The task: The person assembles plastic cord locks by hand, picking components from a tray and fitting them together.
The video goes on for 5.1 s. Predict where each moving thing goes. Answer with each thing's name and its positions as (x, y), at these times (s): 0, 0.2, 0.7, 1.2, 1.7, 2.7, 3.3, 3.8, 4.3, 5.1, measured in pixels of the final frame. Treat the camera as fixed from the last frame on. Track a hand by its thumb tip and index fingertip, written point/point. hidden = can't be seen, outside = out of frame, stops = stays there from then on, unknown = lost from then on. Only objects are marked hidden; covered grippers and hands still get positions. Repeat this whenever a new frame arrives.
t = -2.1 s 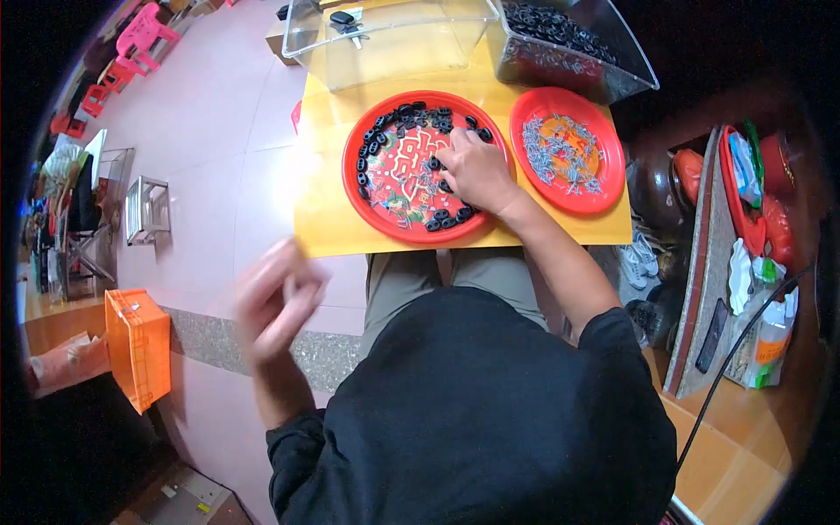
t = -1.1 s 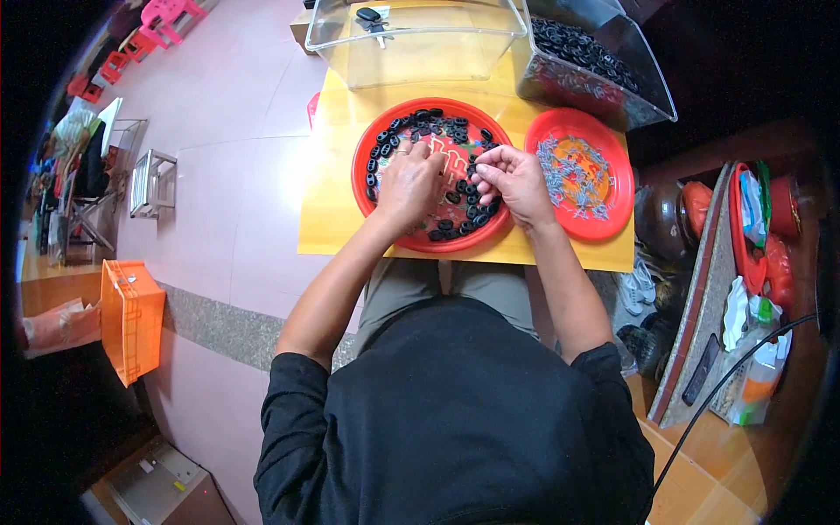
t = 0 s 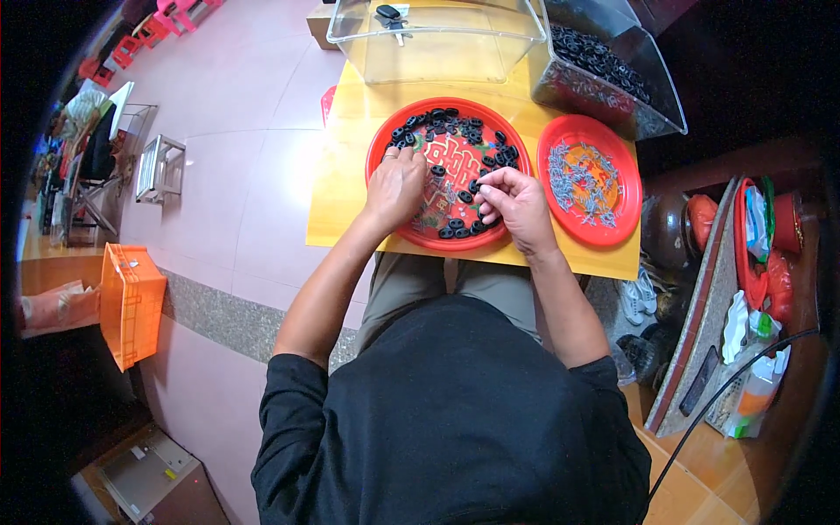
black oval cord lock housing: (437, 171) (437, 171) (437, 171) (437, 171) (437, 171) (437, 171) (437, 171) (437, 171) (437, 171) (458, 189)
left hand: (418, 172)/(413, 169) (417, 175)/(414, 170) (408, 167)/(408, 163) (418, 164)/(417, 159) (450, 192)/(452, 191) (458, 196)/(462, 198) (463, 196)/(461, 201) (459, 186)/(464, 192) (426, 167)/(430, 158) (457, 191)/(447, 187)
right hand: (483, 186)/(479, 184) (479, 187)/(476, 185) (479, 186)/(476, 185) (483, 186)/(481, 185) (470, 193)/(471, 194) (474, 196)/(475, 201) (474, 200)/(475, 206) (478, 195)/(478, 201) (497, 196)/(497, 201) (478, 185)/(477, 186)

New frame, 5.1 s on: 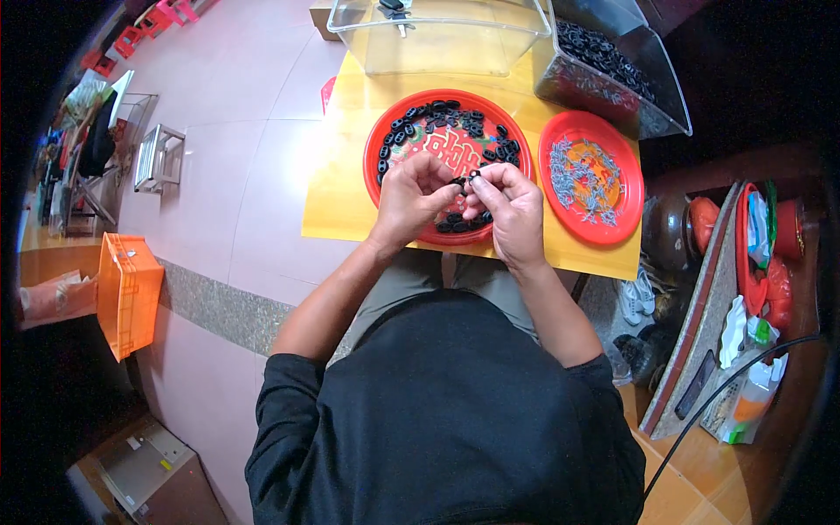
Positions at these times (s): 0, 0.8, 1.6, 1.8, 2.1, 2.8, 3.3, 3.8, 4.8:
black oval cord lock housing: (458, 182) (463, 191) (457, 204) (461, 205) (463, 199) (464, 199) (467, 179) hidden hidden
small black cord lock plunger: (474, 175) (481, 175) (466, 203) (467, 204) hidden hidden hidden hidden hidden
left hand: (457, 185)/(447, 181) (456, 187)/(459, 184) (444, 196)/(447, 199) (448, 198)/(450, 200) (450, 197)/(452, 198) (452, 199)/(453, 199) (448, 186)/(454, 188) (402, 197)/(406, 200) (418, 191)/(415, 191)
right hand: (478, 179)/(478, 180) (489, 178)/(483, 180) (470, 203)/(476, 211) (471, 202)/(476, 210) (471, 204)/(477, 201) (468, 212)/(472, 194) (479, 181)/(477, 166) (581, 81)/(577, 68) (485, 164)/(485, 161)

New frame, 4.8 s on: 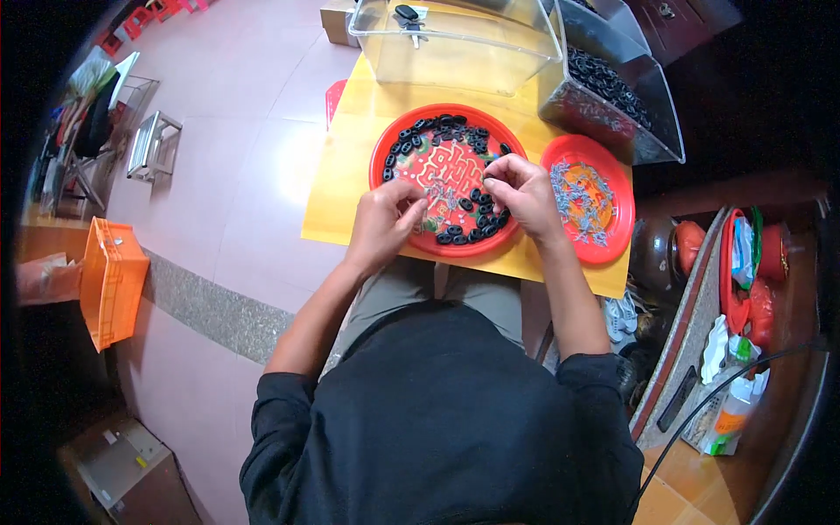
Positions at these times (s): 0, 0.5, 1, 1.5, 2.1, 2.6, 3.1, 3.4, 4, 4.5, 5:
small black cord lock plunger: (486, 176) (486, 192) (475, 199) hidden hidden hidden hidden (468, 183) (468, 189) stops
left hand: (421, 202)/(417, 202) (432, 165)/(424, 163) (442, 166)/(441, 168) (448, 168)/(446, 170) (446, 176)/(439, 175) (461, 180)/(451, 190) (452, 184)/(452, 193) (446, 178)/(447, 186) (453, 187)/(459, 188) (456, 190)/(461, 188) (459, 191)/(465, 191)
right hand: (487, 180)/(487, 177) (490, 196)/(487, 193) (481, 200)/(476, 195) (456, 175)/(454, 179) (459, 184)/(463, 183) (466, 185)/(466, 181) (476, 186)/(473, 183) (470, 187)/(469, 171) (474, 190)/(471, 192) stops

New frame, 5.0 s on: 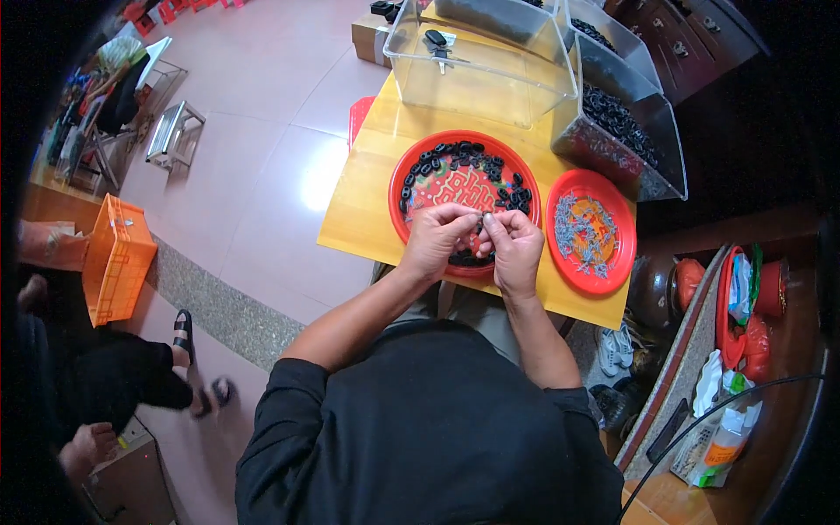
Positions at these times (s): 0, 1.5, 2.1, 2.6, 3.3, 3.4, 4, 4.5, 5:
black oval cord lock housing: hidden hidden (464, 178) (463, 211) (469, 217) (472, 216) (473, 229) stops
small black cord lock plunger: (483, 215) (508, 220) (512, 225) (497, 216) (480, 212) (482, 212) (478, 216) (479, 219) (476, 224)
left hand: (473, 216)/(478, 216) (439, 189)/(435, 187) (458, 184)/(458, 183) (455, 214)/(467, 204) (464, 221)/(473, 205) (465, 220)/(475, 204) (465, 232)/(466, 204) (464, 237)/(465, 209) (468, 240)/(466, 210)
right hand: (490, 215)/(489, 220) (513, 217)/(512, 220) (518, 223)/(517, 225) (501, 217)/(500, 217) (487, 215)/(486, 213) (488, 215)/(487, 213) (486, 219)/(484, 216) (487, 223)/(486, 219) (482, 230)/(481, 226)

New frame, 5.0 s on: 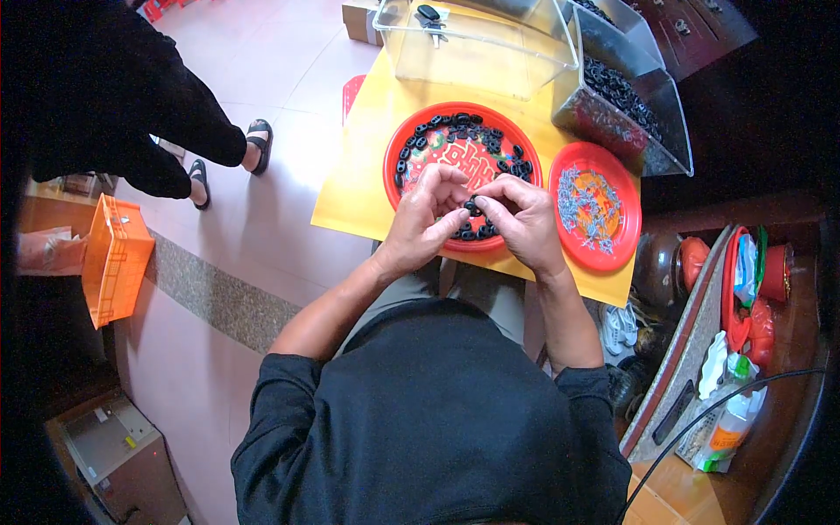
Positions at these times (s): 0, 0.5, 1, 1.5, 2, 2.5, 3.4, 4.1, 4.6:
black oval cord lock housing: (472, 206) (474, 206) (468, 217) (596, 127) hidden hidden hidden hidden hidden
left hand: (468, 213)/(465, 183) (469, 209)/(464, 181) (467, 216)/(464, 194) (432, 213)/(432, 201) (400, 189)/(399, 184) (436, 181)/(428, 176) (437, 187)/(433, 178) (449, 189)/(442, 177) (468, 179)/(463, 188)
right hand: (482, 203)/(481, 198) (477, 220)/(479, 199) (469, 227)/(472, 210) (592, 135)/(599, 120) (501, 162)/(502, 160) (481, 187)/(487, 187) (467, 147)/(469, 144) (477, 149)/(479, 148) (478, 179)/(476, 179)

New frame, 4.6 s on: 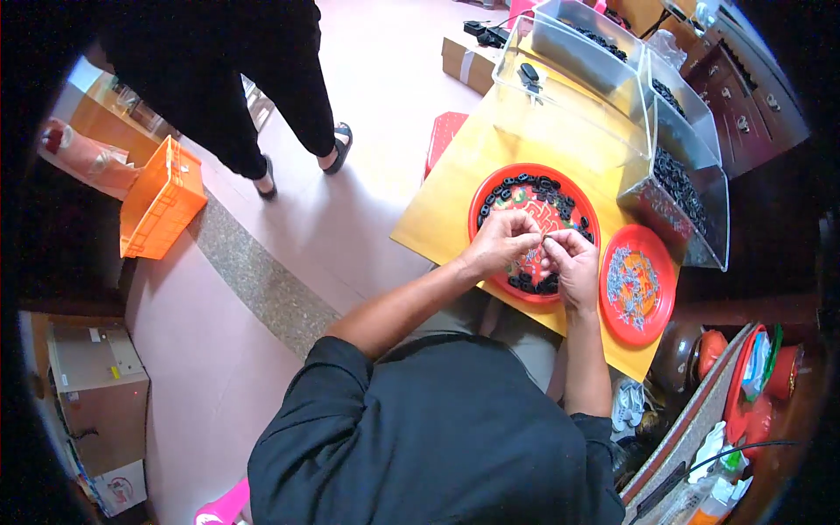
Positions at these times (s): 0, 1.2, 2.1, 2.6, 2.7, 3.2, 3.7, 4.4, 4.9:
small black cord lock plunger: (545, 236) (546, 238) (547, 248) (546, 250) (549, 248) (551, 254) (551, 256) hidden hidden
left hand: (542, 236)/(535, 243) (540, 238)/(543, 239) (537, 242)/(540, 250) (544, 248)/(542, 256) (542, 246)/(543, 255) (542, 244)/(541, 258) (543, 250)/(539, 259) (513, 201)/(508, 195) (509, 202)/(508, 195)
right hand: (550, 238)/(547, 238) (552, 241)/(550, 238) (552, 251)/(550, 246) (550, 253)/(548, 252) (553, 252)/(551, 251) (558, 255)/(555, 249) (557, 256)/(553, 257) (578, 261)/(574, 264) (583, 265)/(579, 268)

